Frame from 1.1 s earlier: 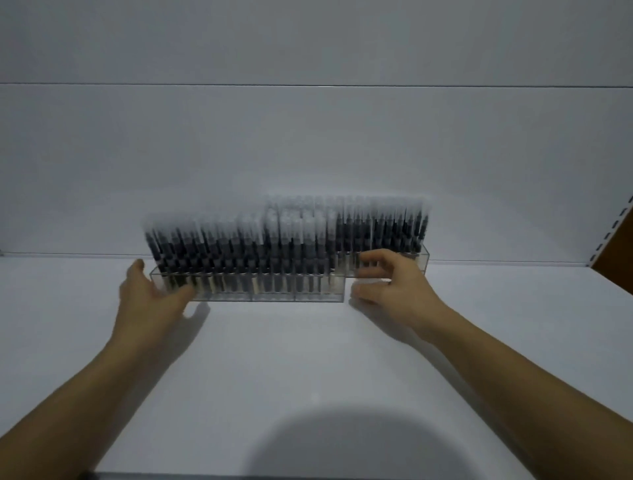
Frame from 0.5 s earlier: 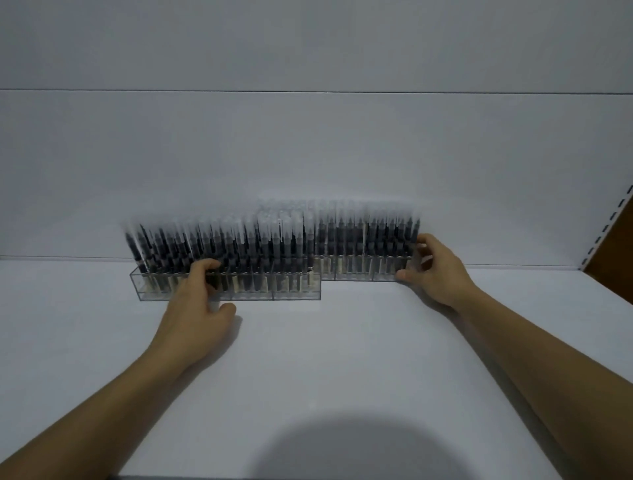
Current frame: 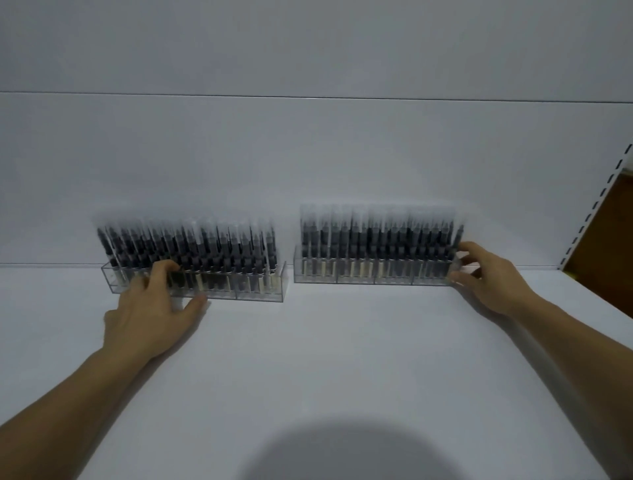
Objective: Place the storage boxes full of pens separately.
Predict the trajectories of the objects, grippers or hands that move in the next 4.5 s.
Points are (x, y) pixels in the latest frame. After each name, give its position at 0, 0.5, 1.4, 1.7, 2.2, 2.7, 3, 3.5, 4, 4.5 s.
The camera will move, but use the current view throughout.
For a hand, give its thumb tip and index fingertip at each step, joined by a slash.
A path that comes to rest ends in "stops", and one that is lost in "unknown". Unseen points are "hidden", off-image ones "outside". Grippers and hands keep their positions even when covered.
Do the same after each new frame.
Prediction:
clear box of black pens: (193, 262) (200, 254) (199, 245) stops
clear box of black pens: (378, 248) (413, 250) (403, 283) (408, 282) (416, 281) (424, 279) (382, 259) (373, 244) stops
black pen with clear cap: hidden hidden hidden (354, 255) (359, 267) (303, 265) (295, 268) (287, 255) (254, 233) (270, 208)
left hand: (209, 291)/(178, 270) (213, 273)/(183, 262) (234, 274)/(228, 263) (309, 343)/(342, 292) (341, 281)/(349, 276) (303, 276)/(301, 280) (295, 282)/(297, 283) (286, 268)/(295, 261) (259, 248)/(259, 233) (251, 271)/(258, 254)
right hand: (449, 274)/(452, 250) (455, 276)/(479, 248) (467, 320)/(447, 274) unknown

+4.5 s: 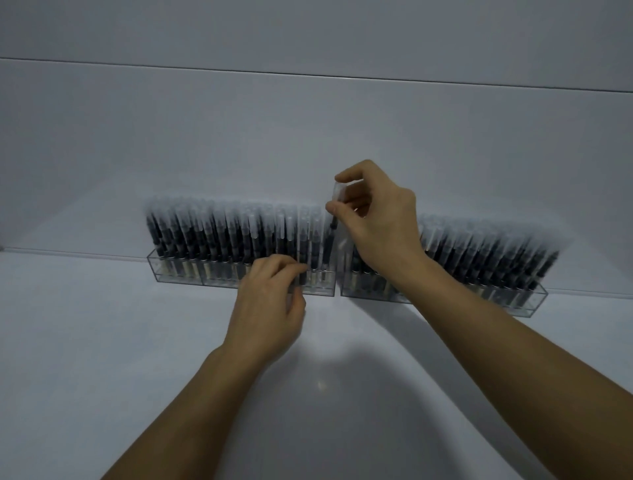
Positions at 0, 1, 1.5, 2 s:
black pen with clear cap: (333, 224) (323, 245) hidden hidden
left hand: (298, 286)/(306, 267) (299, 298)/(309, 268) (304, 306)/(310, 269) (326, 312)/(334, 280)
right hand: (331, 201)/(339, 181) (320, 225)/(334, 208) (335, 224)/(341, 199) (406, 258)/(413, 235)

